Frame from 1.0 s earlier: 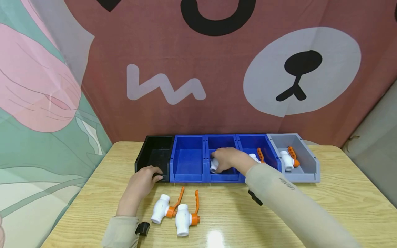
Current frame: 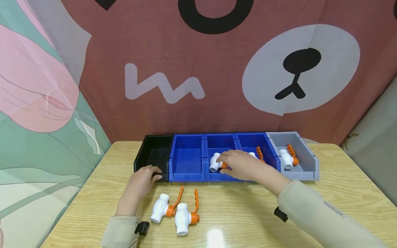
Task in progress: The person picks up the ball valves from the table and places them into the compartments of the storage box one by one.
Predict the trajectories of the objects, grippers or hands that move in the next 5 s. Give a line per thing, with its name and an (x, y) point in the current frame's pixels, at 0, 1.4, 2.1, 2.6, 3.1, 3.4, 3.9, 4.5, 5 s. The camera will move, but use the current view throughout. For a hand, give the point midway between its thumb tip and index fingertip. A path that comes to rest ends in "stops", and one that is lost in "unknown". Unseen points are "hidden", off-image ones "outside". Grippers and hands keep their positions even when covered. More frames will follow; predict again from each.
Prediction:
right hand: (220, 169) (257, 172) (278, 166) (284, 165) (288, 169) (289, 171) stops

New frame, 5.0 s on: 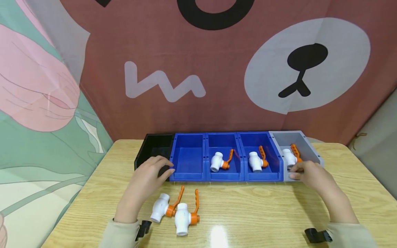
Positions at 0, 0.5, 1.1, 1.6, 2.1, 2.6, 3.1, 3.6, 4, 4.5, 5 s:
white ball valve with orange handle: (185, 217) (185, 217) (185, 217) (185, 217) (185, 217) (185, 217) (185, 218) (187, 220) (191, 219) (193, 209) (191, 188)
left hand: (175, 170) (184, 175) (190, 183) (192, 195) (190, 214) (191, 225) (191, 223) (191, 226) (194, 224) (195, 214) (193, 192)

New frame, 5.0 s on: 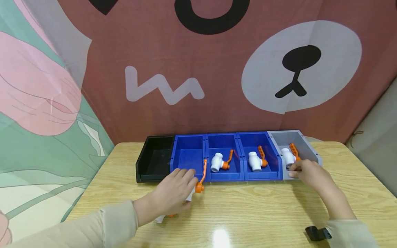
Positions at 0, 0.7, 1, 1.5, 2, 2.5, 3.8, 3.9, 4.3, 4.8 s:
white ball valve with orange handle: (192, 187) (185, 164) (184, 156) (187, 155) (187, 156) (189, 158) (192, 163) stops
left hand: (194, 191) (188, 168) (187, 160) (190, 160) (190, 160) (192, 161) (196, 166) (196, 166) (200, 161) (197, 160)

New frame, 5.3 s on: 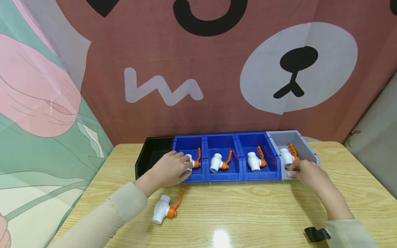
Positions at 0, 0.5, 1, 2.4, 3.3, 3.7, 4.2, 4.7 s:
white ball valve with orange handle: (163, 209) (163, 209) (163, 209) (163, 209) (164, 209) (162, 209) (159, 206) (156, 197)
left hand: (192, 171) (188, 191) (179, 197) (172, 210) (171, 215) (168, 215) (165, 213) (161, 204)

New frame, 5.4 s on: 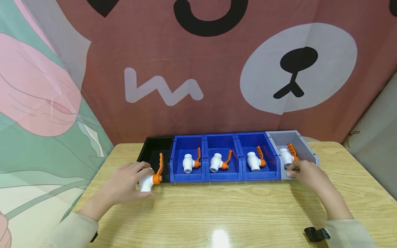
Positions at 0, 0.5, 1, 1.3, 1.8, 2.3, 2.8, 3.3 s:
white ball valve with orange handle: (149, 180) (149, 166) (152, 161) (154, 160) (156, 162) (159, 163) stops
left hand: (154, 185) (155, 170) (157, 163) (159, 163) (161, 165) (165, 166) stops

